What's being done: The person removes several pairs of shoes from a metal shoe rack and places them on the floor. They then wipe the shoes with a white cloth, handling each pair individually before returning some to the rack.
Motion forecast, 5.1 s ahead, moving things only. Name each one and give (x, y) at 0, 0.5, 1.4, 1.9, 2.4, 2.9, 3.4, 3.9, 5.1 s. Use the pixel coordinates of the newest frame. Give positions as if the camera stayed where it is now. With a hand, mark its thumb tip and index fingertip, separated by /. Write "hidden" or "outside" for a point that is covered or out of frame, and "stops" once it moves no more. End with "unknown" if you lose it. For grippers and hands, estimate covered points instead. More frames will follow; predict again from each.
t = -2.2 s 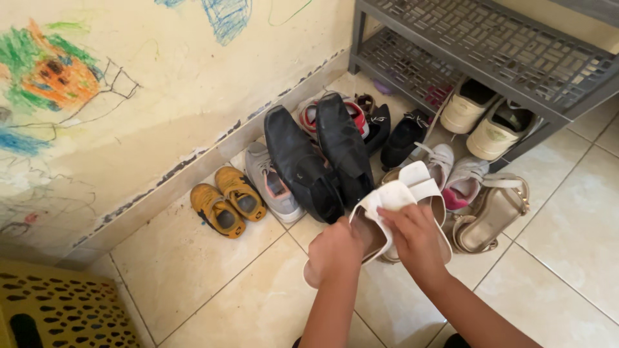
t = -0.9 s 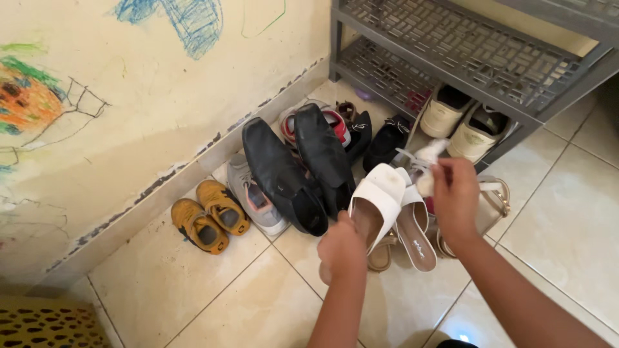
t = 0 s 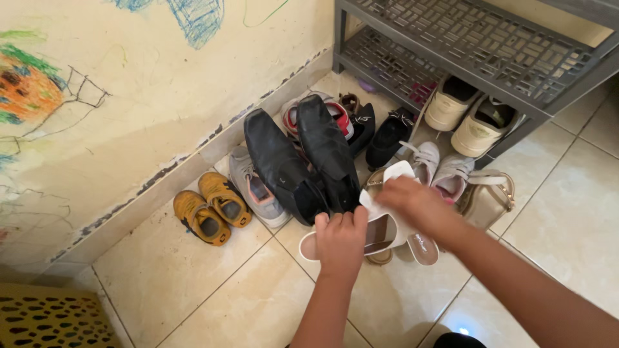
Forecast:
white heeled mule sandal: (375, 232) (374, 185) (378, 192) (357, 176) (461, 128) (478, 174) (406, 214) hidden (411, 245)
white heeled mule sandal: (416, 232) (416, 232) (416, 232) (416, 232) (419, 215) (421, 209) (388, 187) (374, 206) (349, 189)
small white cloth: (371, 202) (370, 196) (377, 206) (412, 227) (442, 246) (470, 262) (425, 228) (378, 192) (384, 181)
left hand: (355, 221)/(357, 219) (370, 205)/(353, 195) (355, 212)/(350, 193) (328, 189)/(319, 178) (396, 243)/(393, 251) (414, 243)/(409, 241) (364, 222)/(364, 224) (353, 229)/(365, 231) (349, 220)/(345, 206)
right hand: (395, 208)/(381, 201) (388, 233)/(376, 204) (386, 232)/(375, 219) (419, 206)/(408, 203) (441, 191)/(444, 179) (476, 223)/(462, 221) (411, 250)/(404, 258) (392, 207)/(393, 189) (399, 190)/(394, 181)

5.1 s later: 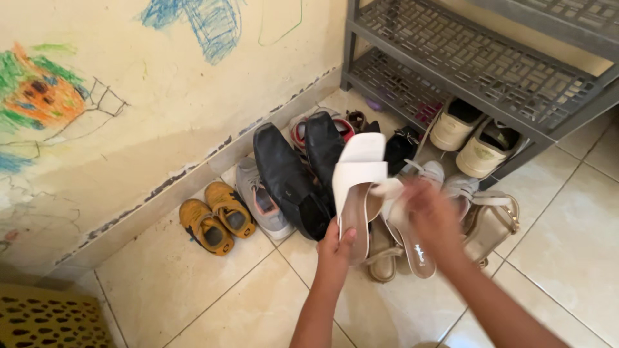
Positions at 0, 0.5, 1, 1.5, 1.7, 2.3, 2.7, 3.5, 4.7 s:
white heeled mule sandal: (413, 238) (413, 238) (413, 238) (413, 238) (413, 238) (413, 238) (413, 238) (413, 238) (471, 156)
white heeled mule sandal: (357, 193) (381, 210) (398, 209) (399, 200) (381, 206) (380, 182) (385, 173) (340, 178) (390, 154)
small white cloth: (390, 191) (396, 168) (418, 153) (396, 166) (435, 165) (378, 185) (386, 182) hidden (442, 266)
left hand: (354, 229)/(350, 215) (363, 244)/(361, 228) (380, 243)/(376, 228) (384, 236)/(377, 223) (374, 232)/(374, 229) (360, 202)/(367, 205) (373, 195)/(379, 197) (367, 222)/(346, 202) (398, 203)/(386, 188)
right hand: (405, 201)/(399, 192) (405, 179)/(402, 174) (437, 166)/(438, 159) (415, 191)/(411, 179) (447, 179)/(444, 174) (384, 215)/(375, 200) (395, 216)/(389, 197) (435, 265)/(428, 251) (427, 213)/(422, 207)

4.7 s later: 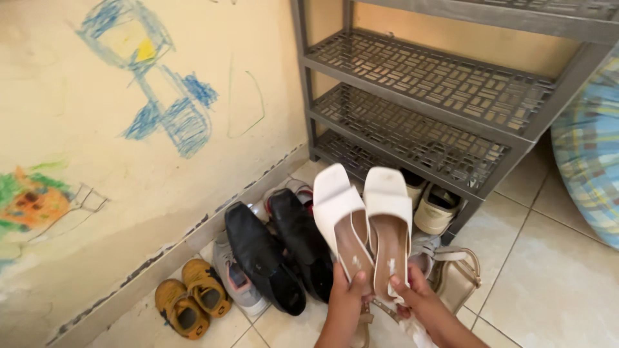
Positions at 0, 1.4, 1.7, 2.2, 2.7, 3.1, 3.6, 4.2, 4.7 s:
white heeled mule sandal: (389, 227) (363, 77) (361, 88) (355, 96) (350, 101) (347, 108) stops
white heeled mule sandal: (343, 224) (338, 91) (339, 89) (333, 100) (322, 104) stops
small white cloth: (416, 332) (367, 143) (362, 137) (354, 138) (357, 144) (353, 164) (468, 267) (500, 336) (413, 306)
gold studded strappy sandal: (455, 280) hidden hidden hidden hidden hidden (445, 295) (495, 297) (387, 268)
left hand: (363, 269)/(352, 255) (332, 100)/(337, 111) (333, 87)/(338, 103) (324, 106)/(330, 119) (311, 117)/(315, 125) (355, 182)/(366, 182) (426, 318)/(406, 306) (480, 329)/(463, 301) (362, 271)/(379, 272)
right hand: (391, 276)/(389, 270) (366, 122)/(363, 119) (360, 116)/(356, 117) (353, 119)/(347, 118) (354, 112)/(349, 126) (362, 168)/(355, 160) (468, 276)/(472, 264) (502, 301)/(484, 300) (403, 263)/(407, 255)

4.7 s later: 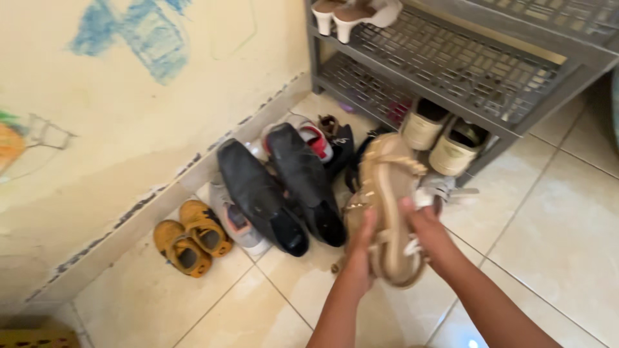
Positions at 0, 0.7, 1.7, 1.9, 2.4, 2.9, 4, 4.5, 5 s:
small white cloth: (414, 246) (341, 206) (423, 188) (381, 183) (377, 205) (415, 207) (389, 270) (386, 282) (389, 287)
gold studded strappy sandal: (392, 208) (356, 236) (374, 233) (377, 240) (376, 217) (370, 227) (361, 211) (354, 221) (351, 225)
left hand: (366, 211)/(383, 212) (325, 234)/(355, 231) (343, 236)/(366, 242) (350, 236)/(369, 237) (348, 224)/(371, 227) (322, 226)/(370, 232) (352, 204)/(350, 194) (353, 222)/(354, 223) (354, 212)/(358, 218)
right hand: (410, 204)/(414, 196) (350, 217)/(340, 202) (428, 184)/(430, 172) (398, 197)/(392, 188) (393, 209)/(382, 197) (424, 211)/(419, 202) (368, 238)/(372, 225) (377, 256)/(376, 251) (380, 261)/(372, 247)

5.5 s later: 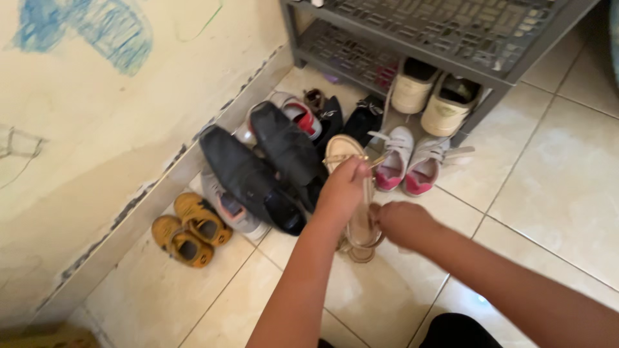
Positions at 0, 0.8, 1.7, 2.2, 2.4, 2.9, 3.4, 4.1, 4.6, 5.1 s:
small white cloth: (403, 245) (404, 242) (407, 221) (412, 220) (410, 220) (409, 219) (406, 223) (398, 221) stops
gold studded strappy sandal: (355, 193) (357, 179) (359, 173) (358, 175) (358, 174) (359, 173) (357, 170) (358, 171) (357, 177) (359, 177)
left hand: (365, 164)/(367, 163) (374, 212)/(370, 206) (370, 211)/(373, 195) (371, 199)/(374, 192) (372, 197)/(377, 191) (371, 197)/(378, 186) (374, 195)/(371, 185) (370, 204)/(366, 211) (366, 205)/(365, 209) (366, 207)/(374, 208)
right hand: (381, 225)/(381, 216) (386, 217)/(382, 212) (390, 199)/(385, 199) (388, 200)/(385, 201) (388, 198)/(386, 197) (387, 199)/(385, 198) (387, 198)/(386, 197) (384, 200)/(384, 199) (378, 205)/(378, 204) (385, 210)/(373, 206)

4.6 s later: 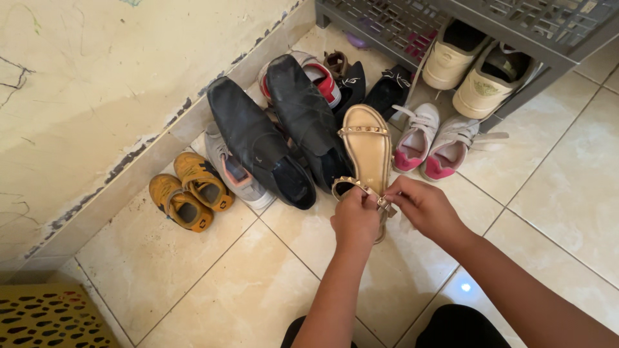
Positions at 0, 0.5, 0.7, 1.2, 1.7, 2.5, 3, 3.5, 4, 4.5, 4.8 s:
small white cloth: (407, 222) (408, 219) (409, 217) (410, 217) (410, 214) (409, 240) (436, 220) (498, 123) (533, 53) (527, 65) (503, 97)
gold studded strappy sandal: (368, 162) (369, 162) (367, 162) (367, 162) (367, 162) (376, 164) (406, 126) (543, 6) outside outside outside
left hand: (373, 195)/(370, 199) (370, 196)/(378, 198) (375, 202)/(375, 206) (376, 195)/(381, 193) (374, 191)/(365, 196) (347, 211)/(340, 201) (387, 168)/(375, 157) (514, 83)/(478, 52) (524, 25)/outside (519, 32)/outside (483, 56)/(473, 32)
right hand: (389, 198)/(389, 196) (395, 205)/(383, 199) (390, 197)/(389, 194) (391, 196)/(390, 191) (385, 194)/(383, 193) (380, 210)/(394, 194) (417, 178)/(413, 182) (509, 69)/(479, 80) outside/(524, 4) (567, 4)/(536, 15) (543, 50)/(544, 45)

